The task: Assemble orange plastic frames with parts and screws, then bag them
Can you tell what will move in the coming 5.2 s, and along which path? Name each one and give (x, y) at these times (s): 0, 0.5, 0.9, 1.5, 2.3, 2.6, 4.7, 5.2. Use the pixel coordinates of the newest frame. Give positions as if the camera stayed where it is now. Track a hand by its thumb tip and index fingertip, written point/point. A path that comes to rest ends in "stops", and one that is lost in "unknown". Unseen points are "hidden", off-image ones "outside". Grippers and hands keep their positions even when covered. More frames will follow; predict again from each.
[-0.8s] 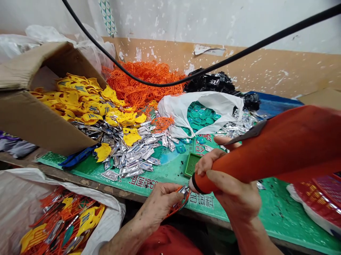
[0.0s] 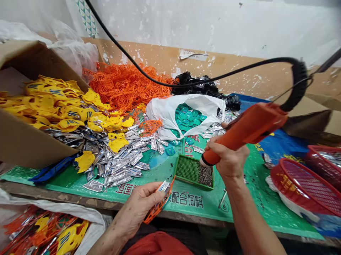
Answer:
orange electric screwdriver: (244, 131) (238, 134) (235, 135) (234, 136) (220, 175) hidden (246, 131) (240, 120)
orange plastic frame with teal insert: (161, 200) (164, 201) (164, 201) (165, 199) (171, 195) (171, 195) (158, 196) (143, 198)
left hand: (169, 191)/(173, 188) (168, 193)/(163, 177) (166, 194)/(161, 176) (166, 200)/(172, 195) (173, 210)/(175, 198) (174, 210)/(176, 203) (158, 195)/(159, 185) (148, 194)/(153, 185)
right hand: (210, 141)/(213, 141) (207, 142)/(212, 143) (206, 142)/(211, 139) (206, 142)/(210, 140) (214, 177)/(219, 142) (203, 183)/(210, 145) (212, 144)/(237, 131) (161, 156)/(163, 156)

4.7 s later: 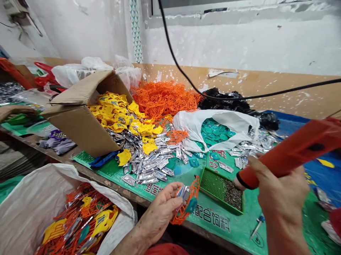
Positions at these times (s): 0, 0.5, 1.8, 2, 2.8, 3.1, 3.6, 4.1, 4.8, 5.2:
orange electric screwdriver: (290, 152) (284, 141) stops
orange plastic frame with teal insert: (186, 201) (172, 198) (168, 196) (169, 195) (167, 191) (167, 190) (173, 193) (173, 195) (170, 196) (170, 194)
silver plastic trim piece: hidden hidden hidden hidden (186, 153) (182, 176) (188, 186) (190, 187) (187, 176) (185, 180)
left hand: (187, 199)/(187, 191) (178, 196)/(181, 190) (171, 189)/(168, 178) (170, 188)/(168, 176) (165, 186)/(166, 170) (165, 185)/(166, 173) (172, 190)/(171, 174) (172, 192)/(171, 174) (168, 192)/(168, 175) (168, 190)/(168, 173)
right hand: (246, 161)/(278, 152) (185, 164)/(187, 165) (185, 165)/(187, 161) (193, 161)/(193, 162) (188, 164)/(184, 165) (192, 177)/(186, 181) (198, 182)/(190, 186) (197, 183)/(191, 187) (192, 175)/(189, 178) (191, 180)/(187, 184)

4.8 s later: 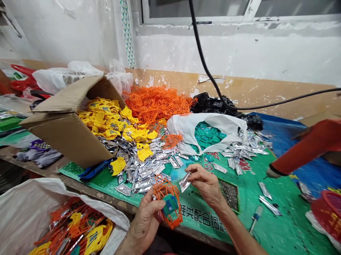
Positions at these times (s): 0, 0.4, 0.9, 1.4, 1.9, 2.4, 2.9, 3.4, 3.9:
orange plastic frame with teal insert: (169, 204) (169, 202) (171, 203) (173, 203) (178, 200) (181, 198) (184, 196) (189, 198) (191, 202)
silver plastic trim piece: (185, 182) (184, 186) (179, 186) (183, 187) (186, 192) (183, 202) (186, 208) (188, 215) (190, 223)
left hand: (167, 201)/(166, 182) (167, 198)/(166, 180) (169, 201)/(166, 178) (170, 201)/(170, 178) (173, 201)/(169, 183) (182, 202)/(189, 211) (183, 209)/(188, 203) (186, 217)/(193, 211) (185, 222)/(195, 217)
right hand: (190, 180)/(188, 183) (189, 186)/(185, 190) (182, 193)/(176, 176) (181, 194)/(178, 186) (185, 200)/(180, 194) (182, 205)/(180, 203) (194, 209)/(193, 211) (200, 217)/(197, 218) (203, 225)/(200, 223)

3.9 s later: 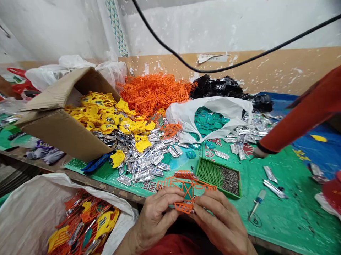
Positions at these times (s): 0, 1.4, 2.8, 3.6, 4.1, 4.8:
orange plastic frame with teal insert: (185, 190) (187, 194) (190, 193) (188, 191) (184, 198) (185, 200)
silver plastic trim piece: (184, 210) (184, 212) (186, 213) (186, 214) (186, 215) (183, 202)
left hand: (180, 208)/(189, 203) (183, 211)/(188, 209) (177, 213)/(185, 214) (180, 209)/(191, 203) (183, 217)/(187, 226) (185, 205)/(189, 217)
right hand: (197, 211)/(193, 210) (198, 215)/(195, 213) (203, 215)/(195, 209) (199, 209)/(193, 208) (189, 216)/(187, 218) (205, 181)/(203, 173)

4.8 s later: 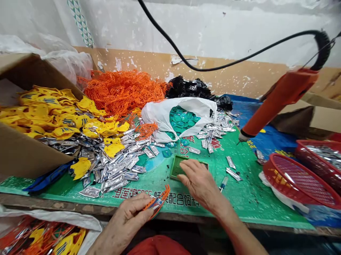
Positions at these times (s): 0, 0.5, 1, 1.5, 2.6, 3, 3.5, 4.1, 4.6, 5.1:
orange plastic frame with teal insert: (158, 202) (147, 194) (165, 159) (167, 159) (165, 160) (158, 166) (147, 180) (153, 203) (146, 192) (137, 192)
silver plastic trim piece: (156, 204) (148, 188) (171, 160) hidden (169, 166) (161, 172) (150, 185) (152, 212) (142, 196) (135, 192)
green tray of screws: (188, 170) (195, 174) (195, 174) (195, 174) (202, 174) (190, 181) (186, 180) (192, 179) (189, 172) (183, 174)
left hand: (158, 207)/(163, 218) (147, 192)/(155, 195) (169, 167)/(175, 169) (169, 169)/(175, 171) (168, 168)/(173, 171) (162, 176)/(165, 173) (151, 190)/(157, 187) (152, 213)/(155, 230) (144, 200)/(151, 193) (139, 195)/(149, 189)
right hand: (178, 179)/(177, 171) (208, 166)/(208, 162) (202, 170)/(208, 166) (206, 168)/(208, 174) (216, 170)/(217, 175) (205, 187)/(208, 192) (204, 168)/(203, 172) (196, 162)/(200, 166) (210, 167)/(204, 162) (204, 170)/(199, 165)

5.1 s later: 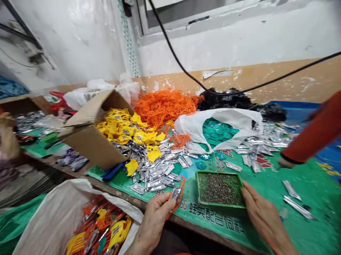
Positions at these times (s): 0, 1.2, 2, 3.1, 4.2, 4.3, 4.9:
orange electric screwdriver: (314, 136) (314, 136) (314, 136) (314, 136) (238, 144) stops
orange plastic frame with teal insert: (177, 196) (179, 190) (180, 185) (190, 195) stops
silver plastic trim piece: (175, 195) (178, 192) (180, 190) (189, 195) stops
green tray of screws: (220, 189) (230, 191) (229, 188) (210, 184) stops
left hand: (180, 199)/(187, 196) (181, 197)/(183, 190) (183, 195)/(186, 193) (190, 198)/(193, 208) (189, 195)/(190, 207) (189, 195)/(191, 207) (189, 195)/(193, 207)

